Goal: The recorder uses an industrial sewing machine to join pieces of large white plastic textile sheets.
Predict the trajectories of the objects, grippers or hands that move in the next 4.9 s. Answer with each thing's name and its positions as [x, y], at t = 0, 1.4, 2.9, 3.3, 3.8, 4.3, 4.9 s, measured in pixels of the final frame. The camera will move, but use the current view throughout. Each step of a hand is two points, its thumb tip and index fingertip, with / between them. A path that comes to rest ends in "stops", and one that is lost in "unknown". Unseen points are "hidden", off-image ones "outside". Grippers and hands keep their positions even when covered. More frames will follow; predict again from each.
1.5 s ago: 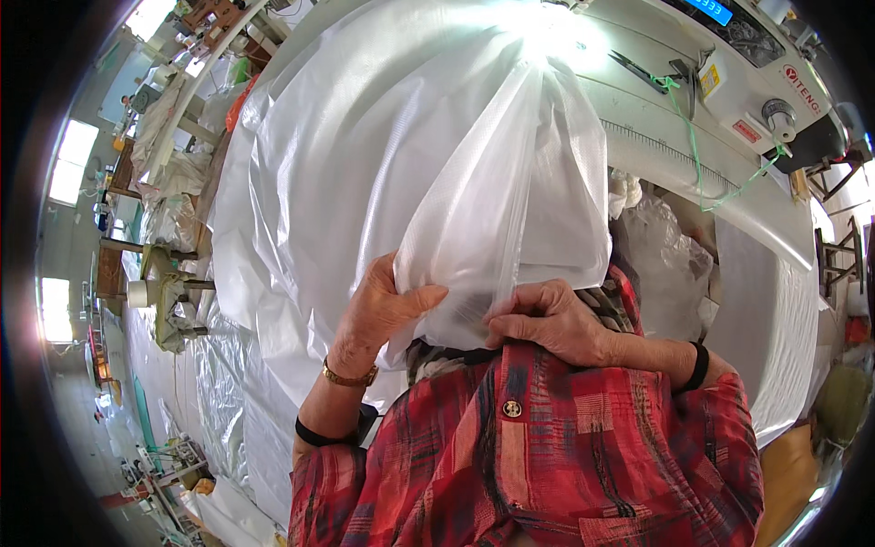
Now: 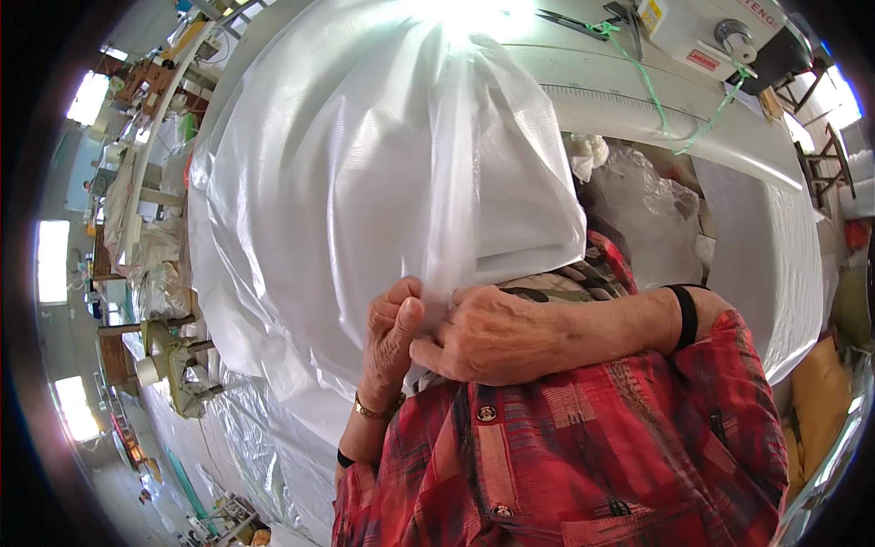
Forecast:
large white plastic sheet: [376, 185] [329, 211] [324, 190] [319, 226] [314, 232] [311, 230] [327, 211]
left hand: [424, 294]/[429, 306] [447, 284]/[436, 294] [450, 296]/[450, 288] [442, 285]/[444, 272] [436, 270]/[422, 248] [413, 267]/[410, 253] [440, 274]/[451, 252]
right hand: [461, 354]/[456, 347] [467, 335]/[459, 315] [432, 269]/[411, 258] [450, 163]/[448, 150] [459, 168]/[458, 150] [457, 153]/[460, 122] [461, 95]/[463, 63]

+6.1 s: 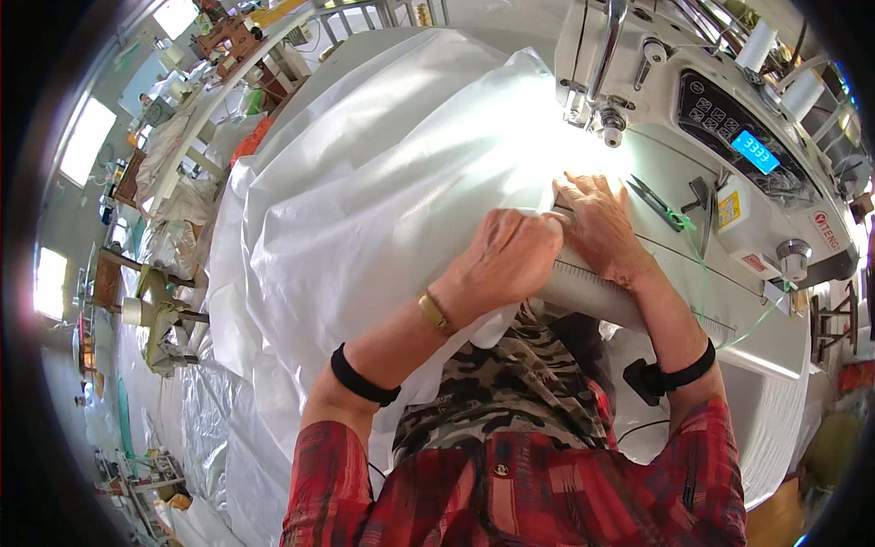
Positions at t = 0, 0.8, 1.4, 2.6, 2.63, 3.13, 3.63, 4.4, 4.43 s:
large white plastic sheet: [383, 205] [376, 241] [395, 249] [413, 292] [414, 294] [406, 303] [413, 299] [397, 314] [397, 315]
left hand: [541, 246]/[538, 246] [436, 358]/[422, 340] [301, 359]/[301, 341] [361, 356]/[364, 358] [369, 363]/[372, 366] [480, 422]/[472, 422] [475, 406]/[479, 399] [466, 403]/[474, 400] [465, 402]/[473, 399]
right hand: [545, 218]/[556, 180] [567, 210]/[568, 181] [512, 397]/[511, 389] [492, 466]/[484, 471] [495, 468]/[488, 473] [486, 469]/[502, 457] [476, 476]/[469, 461] [510, 416]/[508, 422] [511, 417]/[510, 424]

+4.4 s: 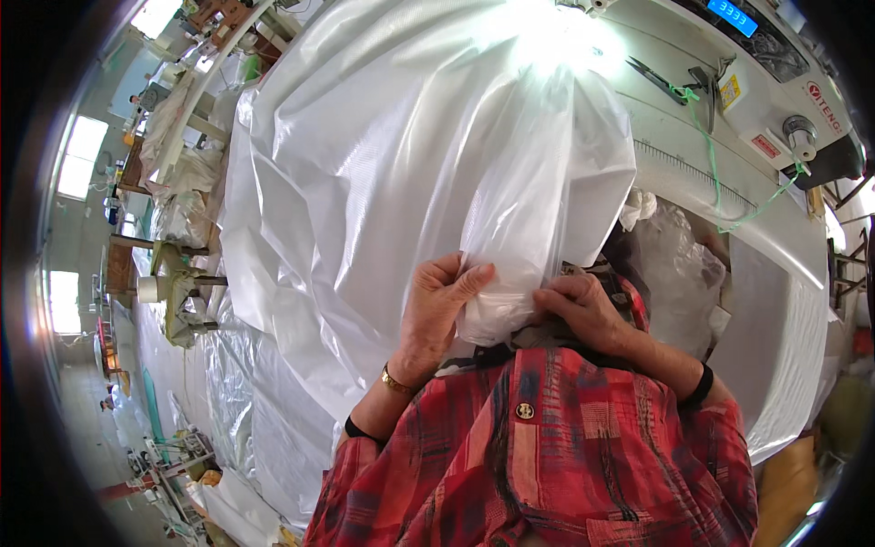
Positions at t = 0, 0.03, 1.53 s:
large white plastic sheet: [410, 185] [411, 185] [411, 152]
left hand: [487, 267]/[496, 271] [486, 267]/[494, 270] [440, 253]/[444, 260]
right hand: [535, 295]/[534, 307] [537, 295]/[536, 309] [594, 238]/[572, 240]

